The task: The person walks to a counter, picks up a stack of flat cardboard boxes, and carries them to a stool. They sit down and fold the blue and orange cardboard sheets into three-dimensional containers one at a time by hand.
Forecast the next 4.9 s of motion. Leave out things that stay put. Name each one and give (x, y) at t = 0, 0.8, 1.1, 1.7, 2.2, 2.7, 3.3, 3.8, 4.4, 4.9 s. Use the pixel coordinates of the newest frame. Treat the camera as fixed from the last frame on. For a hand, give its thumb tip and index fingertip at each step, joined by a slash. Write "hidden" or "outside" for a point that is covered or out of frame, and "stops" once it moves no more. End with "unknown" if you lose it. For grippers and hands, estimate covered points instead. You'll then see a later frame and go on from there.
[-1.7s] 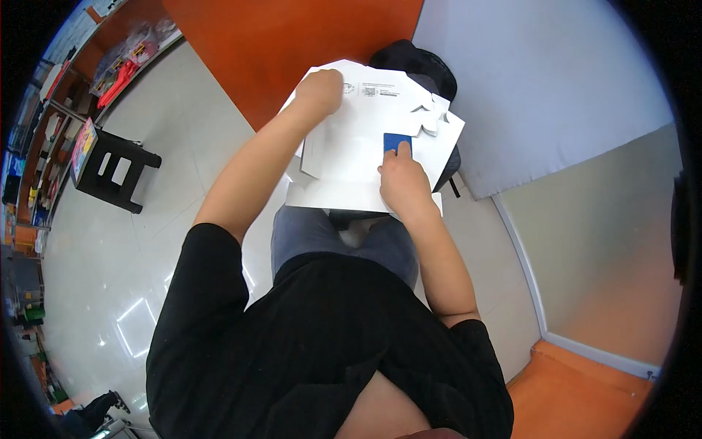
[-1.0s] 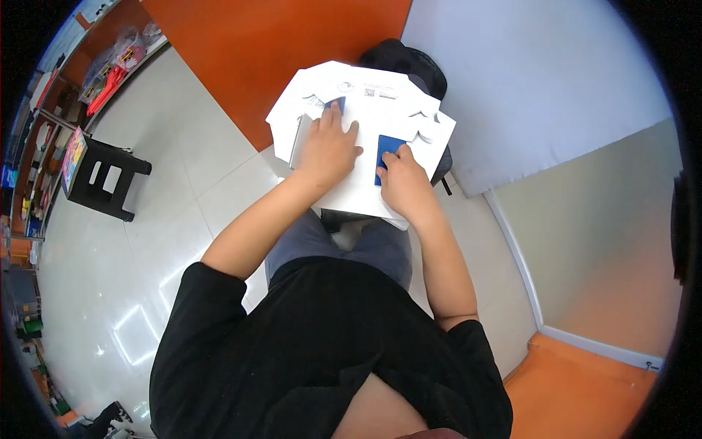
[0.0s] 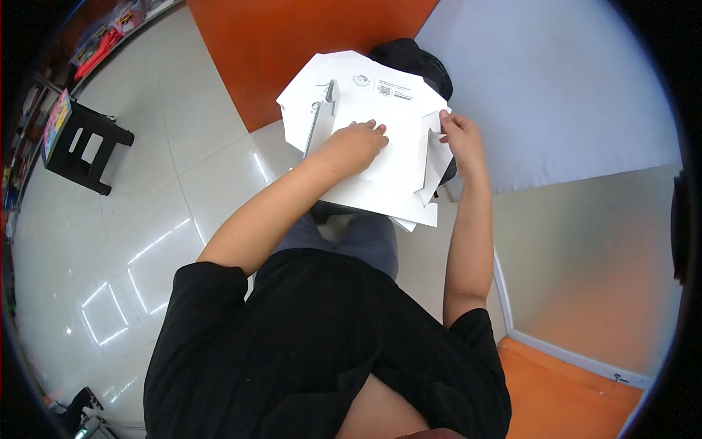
blue and orange cardboard box, white inside: (378, 154) (376, 155) (375, 154) (375, 153) (367, 144) (372, 143) (371, 143) (393, 143) (403, 128) (435, 106)
left hand: (372, 150)/(380, 142) (370, 149)/(379, 141) (371, 150)/(381, 142) (374, 148)/(385, 133) (314, 185)/(308, 181) (324, 203)/(328, 176) (314, 179)/(300, 168) (361, 209)/(343, 186) (350, 160)/(335, 147) (410, 157)/(399, 85)
right hand: (440, 112)/(435, 122) (428, 216)/(435, 221) (406, 212)/(420, 203) (393, 222)/(396, 213) (393, 221)/(396, 214) (392, 221)/(396, 211) (394, 220)/(403, 206) (335, 172)/(353, 159) (411, 99)/(416, 111) (519, 156)/(483, 107)

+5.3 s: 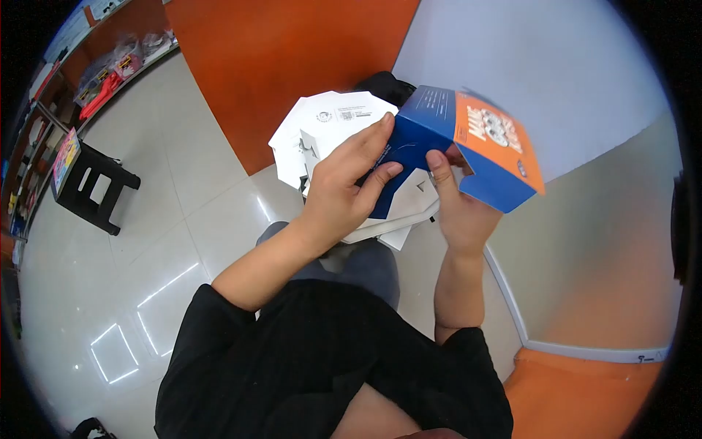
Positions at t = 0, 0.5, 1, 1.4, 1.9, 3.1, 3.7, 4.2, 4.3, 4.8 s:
blue and orange cardboard box, white inside: (450, 140) (448, 144) (431, 147) (404, 93) (417, 102) (415, 169) (422, 161) stops
left hand: (398, 170)/(396, 120) (391, 167)/(401, 119) (403, 166)/(395, 119) (358, 106)/(356, 94) (381, 138)/(370, 114) (393, 191)/(384, 142) (395, 167)/(391, 148) (405, 174)/(403, 144) (409, 185)/(409, 148) (403, 182)/(402, 143)
right hand: (440, 153)/(453, 143) (447, 155)/(464, 142) (414, 154)/(431, 143) (374, 199)/(388, 174) (407, 162)/(421, 158) (438, 155)/(443, 145) (445, 148)/(454, 142) (445, 167)/(451, 166) (450, 167)/(458, 165) (445, 171)/(464, 168)

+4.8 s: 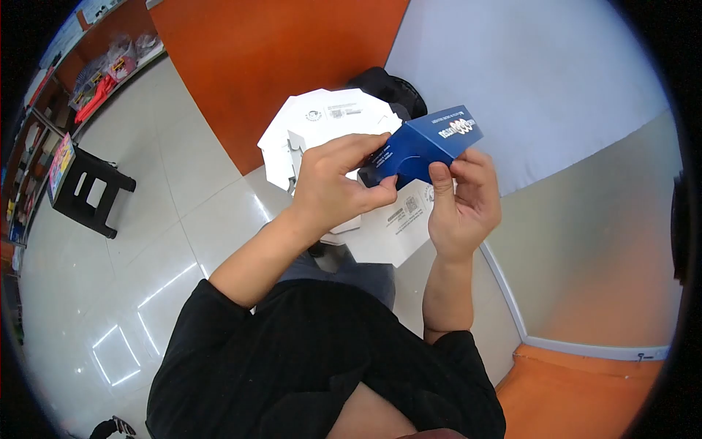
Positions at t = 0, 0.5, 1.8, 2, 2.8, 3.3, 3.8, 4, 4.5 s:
blue and orange cardboard box, white inside: (417, 159) (422, 161) (420, 154) (353, 147) (261, 190) stops
blue and orange cardboard box, white inside: (342, 128) (342, 128) (342, 128) (336, 137) (321, 160) (342, 167) (353, 137) (386, 155) (444, 157)
left hand: (389, 181)/(387, 141) (390, 181)/(389, 140) (389, 185)/(372, 125) (275, 122)/(253, 99) (247, 211)/(237, 220) (312, 220)/(302, 227) (360, 189)/(332, 138) (370, 212)/(356, 156) (366, 191)/(359, 153)
right hand: (432, 170)/(452, 166) (406, 180)/(456, 152) (382, 192)/(397, 190) (446, 205)/(467, 201) (359, 235)/(359, 224) (337, 213)/(345, 210) (345, 248)/(349, 203) (417, 203)/(424, 151) (403, 171)/(419, 159)

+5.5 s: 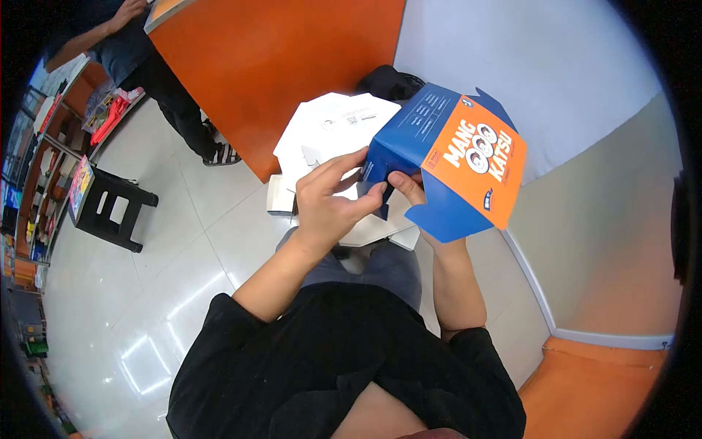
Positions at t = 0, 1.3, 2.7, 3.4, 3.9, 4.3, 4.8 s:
blue and orange cardboard box, white inside: (444, 159) (389, 109) (384, 184) (396, 177) (395, 166) (409, 172) (417, 159)
left hand: (380, 187)/(363, 143) (347, 161)/(315, 115) (377, 216)/(365, 167) (382, 202)/(363, 163) (376, 187)/(356, 150) (386, 187)/(373, 153) (382, 178)/(378, 145)
right hand: (387, 178)/(402, 158) (381, 179)/(388, 170) (397, 205)/(401, 185) (422, 183)/(432, 183) (414, 182)/(420, 180) (439, 171)/(439, 167) (449, 181)/(451, 176)

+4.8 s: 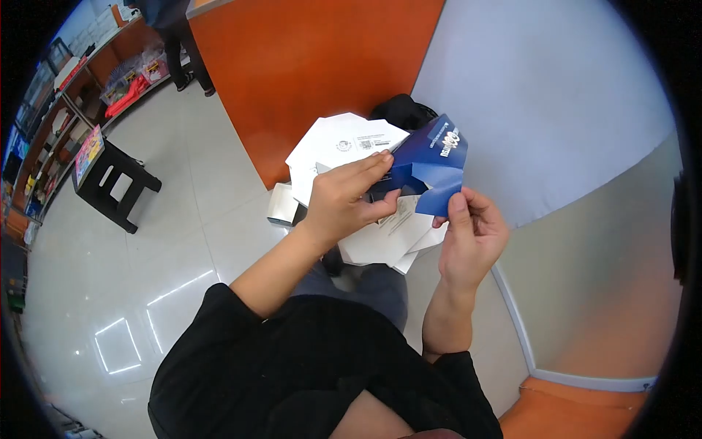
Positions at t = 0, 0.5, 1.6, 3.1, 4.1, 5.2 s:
blue and orange cardboard box, white inside: (426, 176) (425, 188) (416, 194) (410, 202) (421, 187) (407, 183)
left hand: (390, 191)/(391, 157) (400, 210)/(400, 170) (379, 188)/(384, 177) (389, 210)/(388, 180) (393, 208)/(396, 174) (374, 192)/(363, 142)
right hand: (454, 199)/(456, 195) (438, 207)/(447, 206) (422, 209)/(425, 208) (414, 220)/(418, 195) (423, 216)/(445, 184) (392, 228)/(398, 226)

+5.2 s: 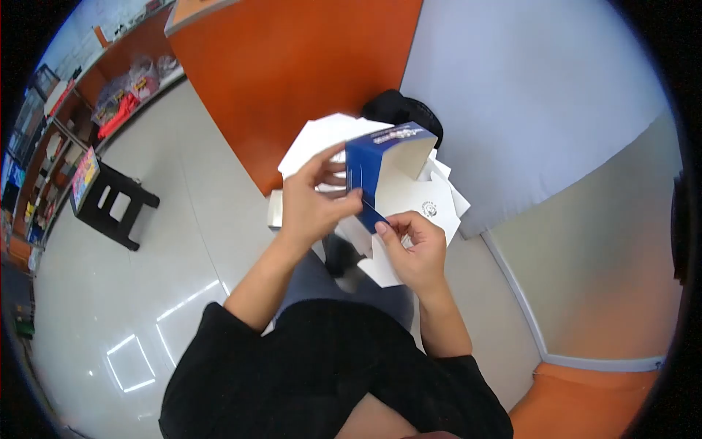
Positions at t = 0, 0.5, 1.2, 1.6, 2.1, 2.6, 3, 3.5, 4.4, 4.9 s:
blue and orange cardboard box, white inside: (393, 181) (401, 177) (247, 149) (240, 199) (278, 205) hidden hidden hidden hidden hidden
blue and orange cardboard box, white inside: (335, 143) (335, 143) (335, 143) (335, 143) (335, 143) (374, 191) (385, 179) (391, 162) (433, 148) (481, 177)
left hand: (359, 194)/(344, 145) (365, 207)/(360, 154) (195, 178)/(164, 169) (226, 224)/(228, 221) (258, 220)/(261, 224) (337, 202)/(323, 212) (336, 203)/(318, 189) (322, 179)/(318, 164) (364, 200)/(359, 181) (312, 149)/(314, 142)
right hand: (380, 227)/(387, 224) (381, 222)/(389, 222) (440, 246)/(457, 223) (458, 247)/(458, 244) (424, 235)/(430, 224) (433, 176)/(440, 163) (448, 172)/(453, 170) (452, 182)/(459, 175) (363, 203)/(366, 201) (467, 170)/(466, 168)

